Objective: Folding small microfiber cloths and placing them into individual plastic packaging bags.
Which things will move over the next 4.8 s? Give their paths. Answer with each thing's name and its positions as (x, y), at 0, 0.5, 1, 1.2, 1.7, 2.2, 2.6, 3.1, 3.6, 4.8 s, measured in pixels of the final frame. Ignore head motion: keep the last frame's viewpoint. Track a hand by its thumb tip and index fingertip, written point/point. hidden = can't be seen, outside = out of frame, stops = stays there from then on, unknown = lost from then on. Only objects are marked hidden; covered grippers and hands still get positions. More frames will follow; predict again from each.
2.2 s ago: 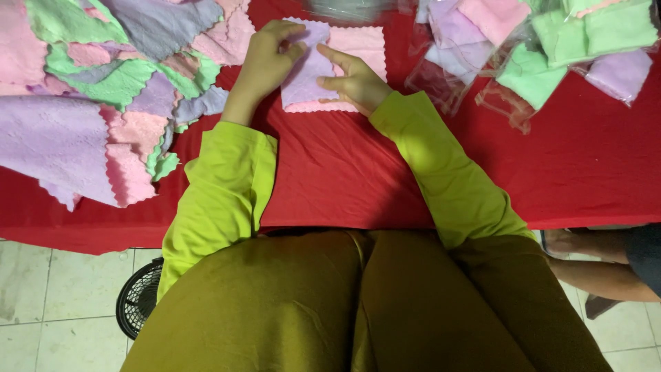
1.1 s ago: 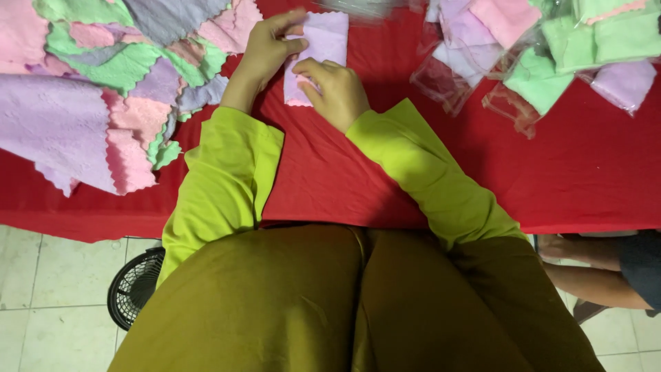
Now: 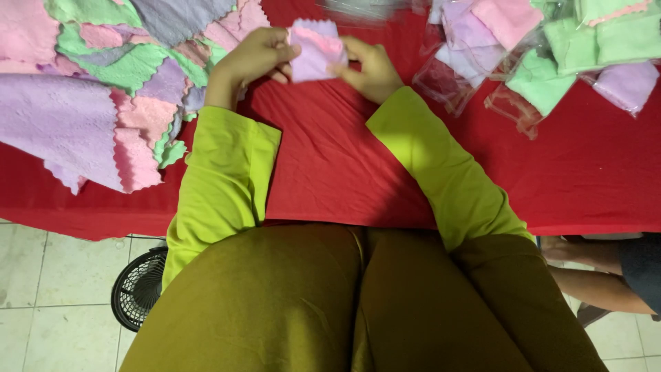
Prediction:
purple and pink cloth: (316, 51) (329, 52) (336, 47) (324, 51) (324, 51) (324, 51) (324, 51) (327, 39) (345, 40) (373, 18)
clear plastic bag: hidden hidden hidden outside outside (323, 4) (322, 8) (281, 7) (311, 9) outside
left hand: (301, 50)/(301, 57) (314, 39)/(313, 40) (330, 56)/(326, 32) (324, 30)/(316, 6) outside outside outside outside outside (330, 14)/outside
right hand: (329, 69)/(327, 47) (325, 44)/(334, 39) (388, 1)/outside outside (352, 11)/outside (364, 6)/(350, 6) (333, 32)/(341, 18) (336, 43)/(351, 33) (344, 18)/(352, 5) (351, 17)/outside

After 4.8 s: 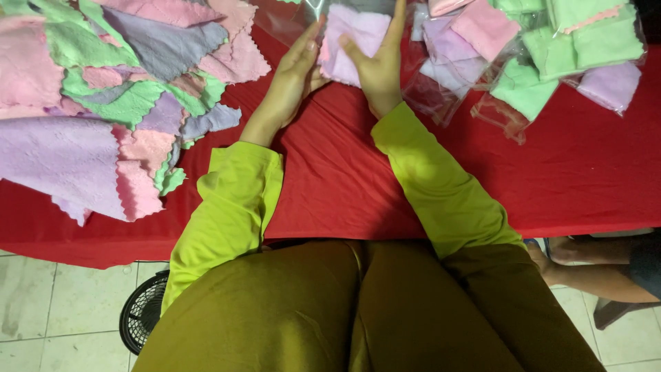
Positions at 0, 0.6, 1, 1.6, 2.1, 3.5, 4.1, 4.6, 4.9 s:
purple and pink cloth: (353, 43) (367, 36) (341, 45) (320, 32) (311, 29) hidden (531, 71) stops
clear plastic bag: (308, 21) (330, 27) (324, 34) (307, 27) (302, 25) hidden (526, 78) stops
purple and pink cloth: (163, 10) (163, 10) (163, 10) (163, 10) (163, 10) (164, 12) (285, 52) (324, 61) (312, 89)
left hand: (315, 41)/(321, 16) (329, 48)/(326, 21) (325, 45)/(300, 3) (305, 34)/(302, 9) (304, 38)/(293, 13) (225, 37)/(211, 23) (323, 58)/(336, 42) (270, 35)/(249, 5) (261, 90)/(245, 55)
right hand: (337, 41)/outside (341, 35)/outside (358, 23)/(354, 23) (336, 40)/(326, 32) (334, 46)/(320, 35) outside (328, 61)/(343, 31) (386, 12)/outside (367, 87)/(363, 55)

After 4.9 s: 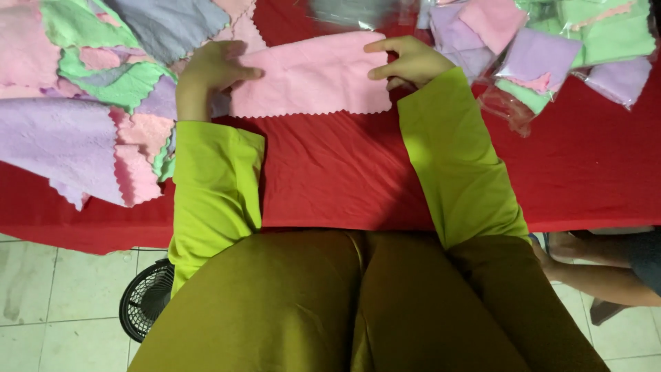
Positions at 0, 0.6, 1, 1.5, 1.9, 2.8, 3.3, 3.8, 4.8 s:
purple and pink cloth: (312, 75) (312, 78) (332, 80) (334, 80) (335, 79) (308, 71) (308, 76) (315, 62) (331, 63)
left hand: (260, 76)/(244, 40) (262, 72)/(255, 6) (303, 41)/(299, 19) (324, 98)/(316, 52) (326, 109)/(301, 50) (298, 71)/(297, 43) (281, 107)/(308, 98) (310, 57)/(299, 62) (326, 70)/(324, 45)
right hand: (369, 75)/(365, 42) (363, 71)/(379, 24) (313, 88)/(315, 44) (326, 103)/(330, 58) (372, 98)/(400, 92) (288, 116)/(295, 97) (346, 83)/(317, 89) (329, 54)/(340, 64) (365, 31)/(369, 18)

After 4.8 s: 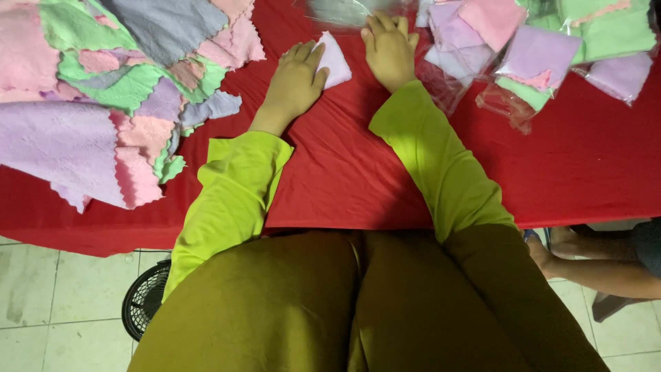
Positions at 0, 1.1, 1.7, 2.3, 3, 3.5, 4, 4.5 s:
purple and pink cloth: (330, 62) (318, 61) (345, 36) (337, 53) (355, 34) (350, 39) (354, 39) (348, 39)
clear plastic bag: hidden (287, 26) (280, 24) (303, 23) (310, 23) (324, 25) (332, 28) (330, 29)
left hand: (325, 69)/(323, 44) (278, 8)/(279, 10) (274, 5)/outside (320, 29)/(312, 4) (310, 21)/(318, 3) (331, 35)/(316, 3) (337, 47)/outside (336, 41)/(318, 0)
right hand: (365, 30)/(368, 16) (318, 65)/(351, 65) (353, 28)/(343, 12) (331, 39)/(328, 22) (333, 37)/outside (351, 22)/(362, 1) (360, 18)/(354, 5) (356, 16)/(344, 4)

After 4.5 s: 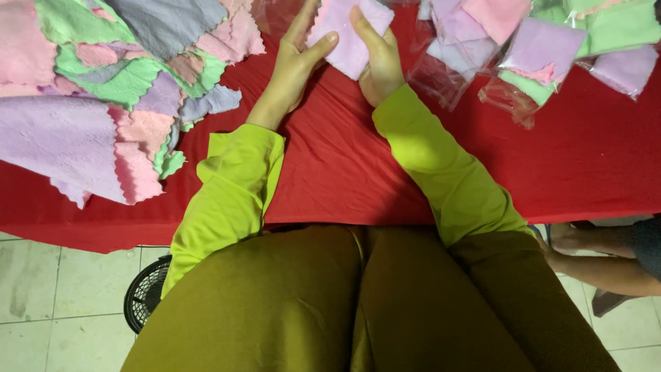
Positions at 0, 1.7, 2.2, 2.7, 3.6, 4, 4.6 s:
purple and pink cloth: (349, 33) (310, 20) hidden hidden hidden hidden hidden
clear plastic bag: (330, 23) (305, 18) hidden hidden hidden hidden hidden
green and grey-blue cloth: (168, 23) (168, 23) (168, 23) (154, 29) (249, 65) (279, 43) (310, 59)
left hand: (337, 35)/outside (341, 44)/(340, 26) (308, 35)/(303, 21) (223, 28)/(214, 7) (266, 8)/(267, 1) unknown
right hand: (357, 9)/outside (339, 29)/(334, 28) outside outside (301, 94)/(299, 61) (370, 19)/(373, 12) (369, 70)/(381, 23)

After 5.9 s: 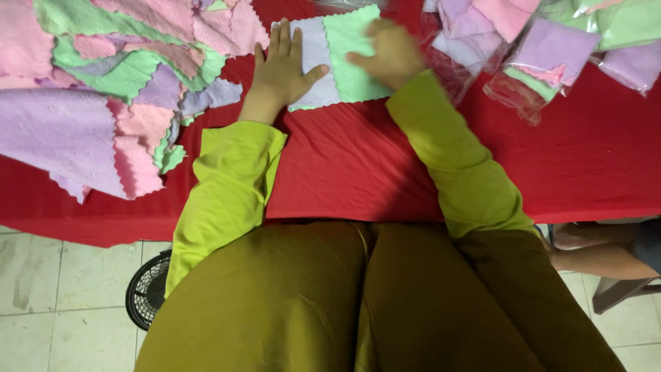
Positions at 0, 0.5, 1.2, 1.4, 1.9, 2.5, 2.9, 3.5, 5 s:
green and grey-blue cloth: (333, 59) (308, 61) (304, 60) (304, 60) (314, 50) (331, 47) (325, 45) (325, 45) (344, 34)
left hand: (330, 65)/(296, 26) (288, 3)/(289, 10) (277, 86)/(303, 73) (284, 93)/(303, 80) (317, 54)/(297, 27) (328, 56)/(336, 31) (326, 21)/outside outside outside
right hand: (346, 58)/(365, 32) (322, 54)/(323, 43) (337, 63)/(310, 66) (344, 69)/(313, 68) (333, 39)/(338, 46) outside outside (343, 32)/(357, 17) (343, 18)/outside

